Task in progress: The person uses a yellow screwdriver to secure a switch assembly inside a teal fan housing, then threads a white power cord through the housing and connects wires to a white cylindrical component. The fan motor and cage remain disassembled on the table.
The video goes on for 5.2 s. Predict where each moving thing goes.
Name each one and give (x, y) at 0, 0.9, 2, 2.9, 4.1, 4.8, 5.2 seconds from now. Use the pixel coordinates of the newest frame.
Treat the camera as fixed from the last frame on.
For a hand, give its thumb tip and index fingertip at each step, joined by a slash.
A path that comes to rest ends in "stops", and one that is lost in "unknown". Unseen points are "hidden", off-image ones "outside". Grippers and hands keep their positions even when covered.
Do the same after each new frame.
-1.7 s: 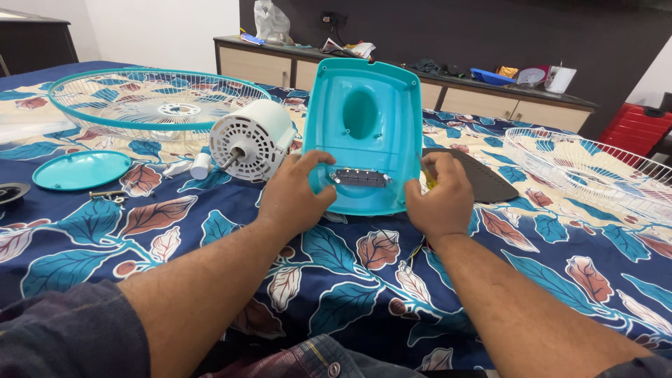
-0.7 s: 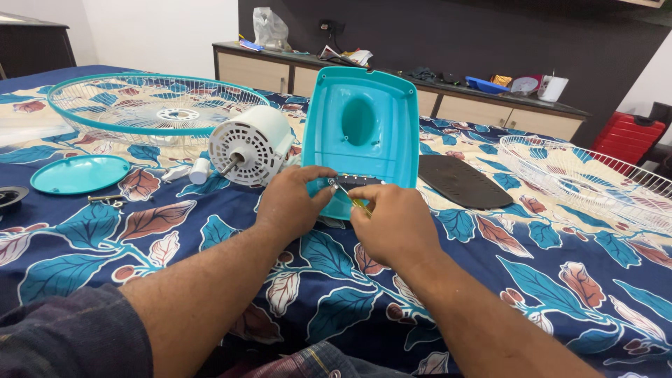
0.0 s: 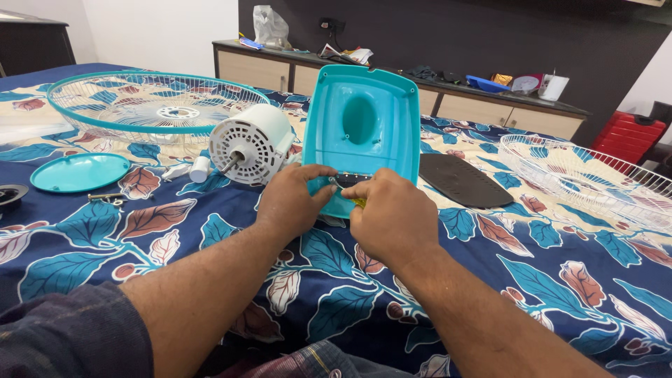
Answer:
teal fan base housing: (361, 136) (363, 137) (360, 140) (361, 141) (364, 140) (368, 140) (338, 136)
yellow screwdriver: (357, 201) hidden (418, 185) (414, 191) (493, 197) (488, 237) (488, 237)
white power cord: hidden hidden hidden hidden (413, 227) (413, 221) (419, 207)
left hand: (333, 190)/(333, 174) (334, 195)/(335, 176) (331, 190)/(334, 167) (331, 194)/(334, 166) (298, 149)/(290, 127) (316, 174)/(309, 157) (286, 167)/(290, 170)
right hand: (359, 209)/(347, 195) (359, 193)/(350, 187) (398, 186)/(406, 176) (391, 187)/(408, 204) (482, 208)/(498, 199) (417, 229)/(423, 227) (429, 212)/(429, 218)

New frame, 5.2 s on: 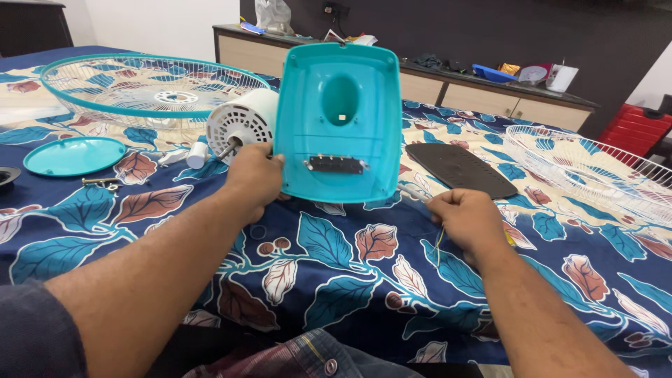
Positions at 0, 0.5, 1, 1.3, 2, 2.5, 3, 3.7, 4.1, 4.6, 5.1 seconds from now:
teal fan base housing: (338, 123) (346, 64) (420, 121) (429, 133) (447, 138) stops
white power cord: (420, 197) (387, 205) (393, 215) (403, 221) (388, 180) (369, 203) (368, 191) (357, 188) (347, 178) (340, 183) (326, 179)
left hand: (284, 155)/(288, 158) (292, 114)/(305, 115) (376, 166)/(379, 168) (377, 229)/(381, 215) (349, 175)/(354, 174) (253, 136)/(209, 100) (218, 129)/(192, 141) (329, 164)/(336, 178) (347, 186)/(340, 209) (300, 195)/(308, 213) (315, 176)/(324, 192)
right hand: (430, 203)/(430, 208) (416, 215)/(414, 218) (466, 178)/(451, 183) (480, 186)/(470, 187) (413, 176)/(390, 186) (381, 196)/(369, 181) (373, 187)/(362, 182) (356, 173)/(346, 179) (360, 163)/(361, 158) (361, 172)/(366, 165) (349, 157)/(343, 159)

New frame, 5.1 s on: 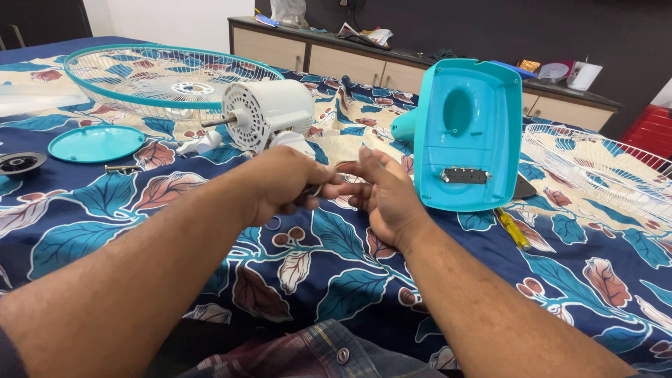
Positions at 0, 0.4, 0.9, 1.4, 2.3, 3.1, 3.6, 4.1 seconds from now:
white power cord: (341, 173) (349, 172) (342, 171) (349, 181) (372, 183) (341, 216) (351, 220) (376, 224)
left hand: (330, 170)/(338, 187) (338, 184)/(338, 204) (312, 144)/(304, 167) (349, 184)/(349, 193) (302, 155)/(306, 159) (306, 160)/(311, 163) (295, 155)/(306, 160) (297, 158)/(305, 160)
right hand: (365, 151)/(358, 154) (360, 164)/(366, 158) (367, 162)/(372, 160) (379, 153)/(391, 152) (375, 158)/(355, 176) (336, 188)/(336, 201) (345, 202)/(348, 217) (377, 221)/(383, 241)

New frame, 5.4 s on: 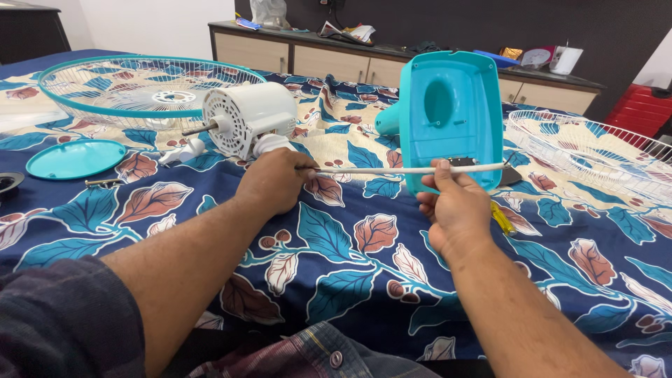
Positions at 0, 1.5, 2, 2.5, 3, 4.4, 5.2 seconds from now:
white power cord: (394, 170) (390, 171) (390, 149) (382, 160) (375, 152) (359, 180) (359, 175)
left hand: (312, 173)/(313, 171) (307, 172)/(311, 169) (307, 158)/(313, 154) (303, 155)/(300, 157) (296, 154)/(294, 156) (341, 182)/(345, 179) (339, 176)/(341, 171)
right hand: (443, 163)/(431, 167) (436, 165)/(429, 167) (479, 167)/(468, 176) (478, 169)/(465, 178) (468, 164)/(457, 169) (390, 185)/(385, 179) (377, 185)/(384, 182)

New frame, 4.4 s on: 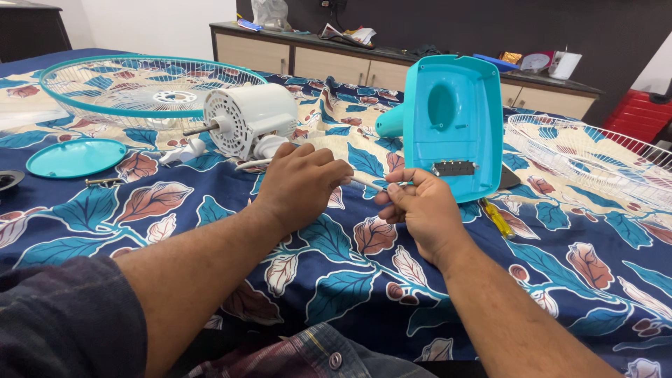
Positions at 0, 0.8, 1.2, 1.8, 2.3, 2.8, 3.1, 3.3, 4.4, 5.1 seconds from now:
teal fan base housing: (452, 128) (452, 128) (456, 122) (491, 110) (502, 120) (477, 122) (457, 114) (447, 107) (451, 95) (438, 95)
white power cord: (359, 181) (359, 175) (313, 126) (299, 99) (339, 80) (376, 138) (357, 144) (362, 150) (394, 119) (408, 106)
left hand: (341, 182)/(345, 179) (339, 176)/(341, 171) (319, 148)/(326, 135) (274, 121)/(273, 121) (309, 108)/(321, 82) (396, 152)/(367, 112) (362, 168)/(337, 149) (360, 168)/(336, 147) (380, 133)/(374, 130) (397, 123)/(384, 121)
right hand: (389, 185)/(385, 180) (377, 186)/(384, 183) (386, 140)/(445, 97) (502, 121)/(511, 91) (531, 143)/(526, 115) (511, 143)/(514, 116) (487, 134)/(495, 114) (453, 133)/(498, 135) (497, 85)/(442, 97) (476, 59)/(429, 77)

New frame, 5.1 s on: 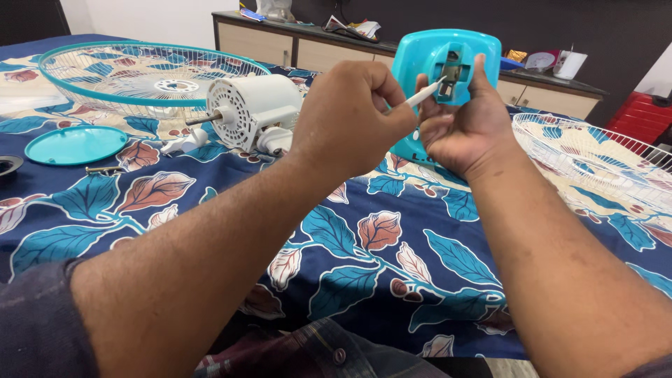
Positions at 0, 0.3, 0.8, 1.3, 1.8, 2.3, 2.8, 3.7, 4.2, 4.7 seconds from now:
teal fan base housing: (446, 89) (453, 87) (512, 112) (492, 86) (471, 92) (522, 119) (544, 141) (533, 140) (523, 138) (524, 131)
white power cord: (418, 98) (412, 120) (380, 160) (332, 128) (331, 113) (338, 101) (367, 118) (370, 123) (373, 132) (363, 145)
left hand: (406, 115)/(392, 113) (402, 133)/(388, 134) (370, 174)/(351, 176) (362, 132)/(330, 167) (360, 119)/(349, 159) (326, 89)/(345, 158) (361, 124)/(359, 141) (357, 118)/(359, 145) (359, 131)/(350, 146) (349, 150)/(348, 146)
right hand: (487, 53)/(438, 70) (463, 42)/(424, 76) (424, 97)/(413, 119) (399, 131)/(384, 122) (396, 116)/(384, 117) (435, 101)/(410, 102) (473, 101)/(447, 115) (460, 102)/(429, 122) (446, 108)/(417, 126) (435, 111)/(418, 125)

